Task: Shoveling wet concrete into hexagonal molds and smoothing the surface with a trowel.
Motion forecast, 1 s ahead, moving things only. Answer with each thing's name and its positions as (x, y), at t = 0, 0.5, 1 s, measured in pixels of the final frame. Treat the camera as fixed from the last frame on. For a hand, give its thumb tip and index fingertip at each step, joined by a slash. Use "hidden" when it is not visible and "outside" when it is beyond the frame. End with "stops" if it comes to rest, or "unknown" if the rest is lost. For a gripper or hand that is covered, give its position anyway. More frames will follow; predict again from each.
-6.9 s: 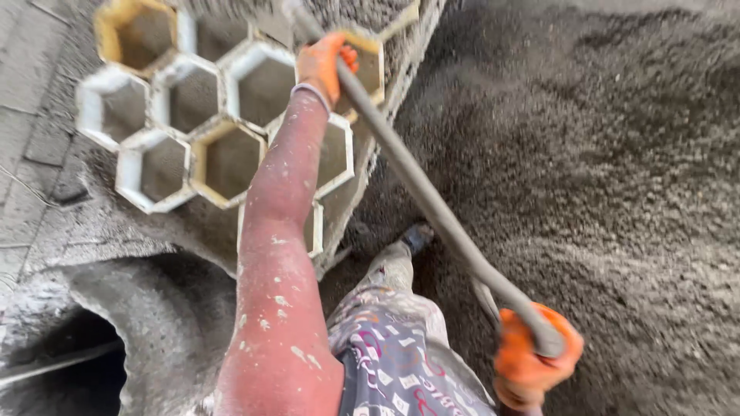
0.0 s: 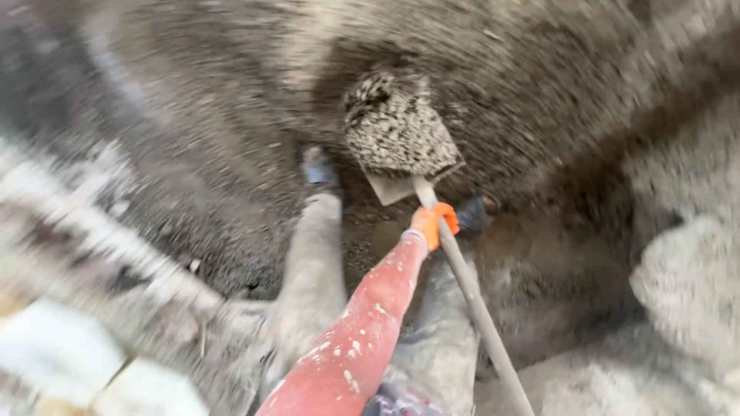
long-handled shovel: (449, 245) (255, 260) outside
left hand: (448, 205)/(448, 210) (213, 229)/(226, 229) outside

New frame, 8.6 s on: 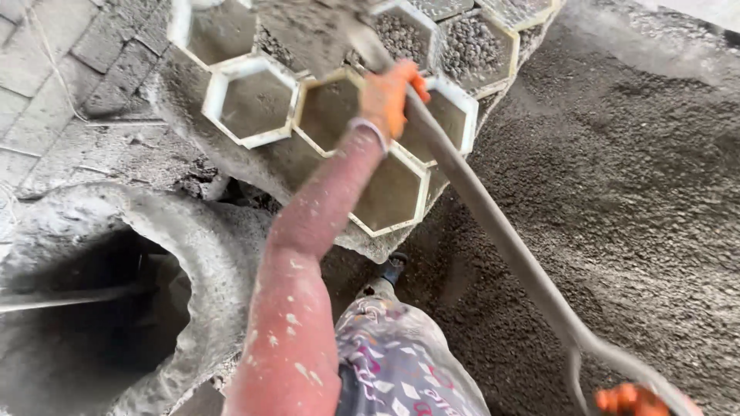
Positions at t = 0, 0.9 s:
long-handled shovel: (449, 159) (490, 230)
left hand: (409, 63)/(417, 79) (519, 159)/(513, 157)
right hand: (711, 386)/(701, 375) outside

